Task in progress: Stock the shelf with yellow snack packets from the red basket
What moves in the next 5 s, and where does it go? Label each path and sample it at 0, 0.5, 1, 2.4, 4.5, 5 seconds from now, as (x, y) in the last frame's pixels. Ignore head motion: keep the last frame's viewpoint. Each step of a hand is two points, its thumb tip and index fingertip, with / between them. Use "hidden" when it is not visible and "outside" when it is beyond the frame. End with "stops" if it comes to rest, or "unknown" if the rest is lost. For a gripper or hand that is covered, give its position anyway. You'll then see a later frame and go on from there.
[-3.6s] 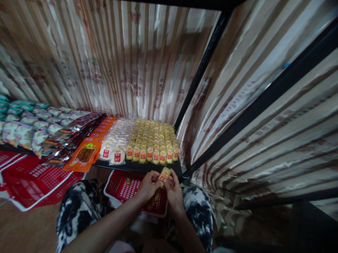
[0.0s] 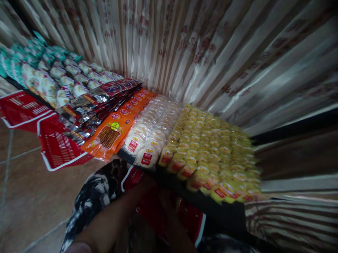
yellow snack packet: hidden (164, 202) (166, 220) (167, 197) (163, 166) (163, 166)

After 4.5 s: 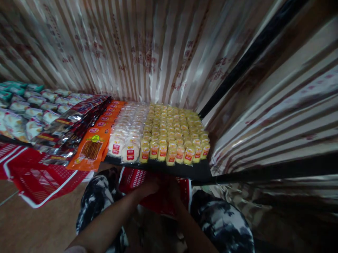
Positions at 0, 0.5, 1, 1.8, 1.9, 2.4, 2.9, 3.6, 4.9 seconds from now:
yellow snack packet: hidden hidden hidden (174, 195) (178, 194) (200, 169) (208, 159) (209, 153) (205, 157)

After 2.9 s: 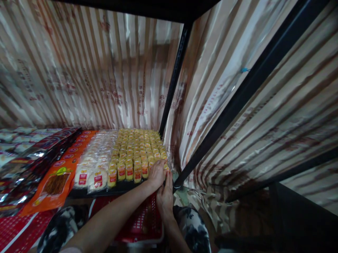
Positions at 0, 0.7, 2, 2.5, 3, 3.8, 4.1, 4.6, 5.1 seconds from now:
yellow snack packet: hidden hidden hidden hidden hidden (143, 211) (146, 213) (149, 214) (149, 200)
right hand: (163, 186)/(168, 172) (161, 179)/(164, 167) unknown

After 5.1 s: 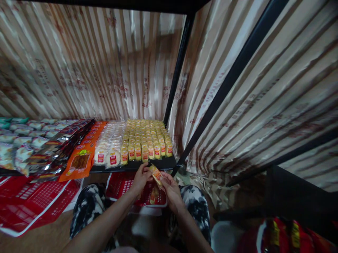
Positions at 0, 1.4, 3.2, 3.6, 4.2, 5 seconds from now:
yellow snack packet: (156, 174) (165, 154) stops
left hand: (153, 171)/(150, 165) (166, 160)/(171, 156) unknown
right hand: (160, 177)/(160, 174) (163, 167)/(164, 157) unknown

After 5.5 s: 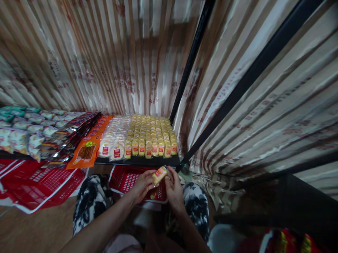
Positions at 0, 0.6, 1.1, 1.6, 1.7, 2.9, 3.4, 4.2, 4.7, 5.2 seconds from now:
yellow snack packet: (160, 175) (168, 165) (174, 154) (176, 151) (176, 151) (176, 153) stops
yellow snack packet: hidden hidden hidden hidden hidden hidden hidden (146, 176) (157, 175) (162, 159)
left hand: (157, 178)/(155, 173) (167, 166)/(167, 159) (173, 156)/(174, 154) (174, 154)/(175, 147) (174, 154)/(175, 146) unknown
right hand: (167, 177)/(168, 169) (171, 169)/(175, 160) (171, 172)/(177, 160) (171, 167)/(176, 156) (170, 167)/(175, 156) unknown

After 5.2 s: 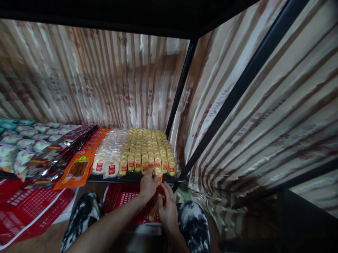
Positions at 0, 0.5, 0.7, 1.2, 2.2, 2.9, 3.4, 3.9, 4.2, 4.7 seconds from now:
yellow snack packet: (158, 175) (159, 167) stops
left hand: (156, 177)/(156, 170) (157, 168)/(157, 162) (157, 168)/(156, 159) (155, 173)/(157, 165) (139, 204)/(142, 206) unknown
right hand: (161, 195)/(161, 184) (160, 187)/(160, 173) stops

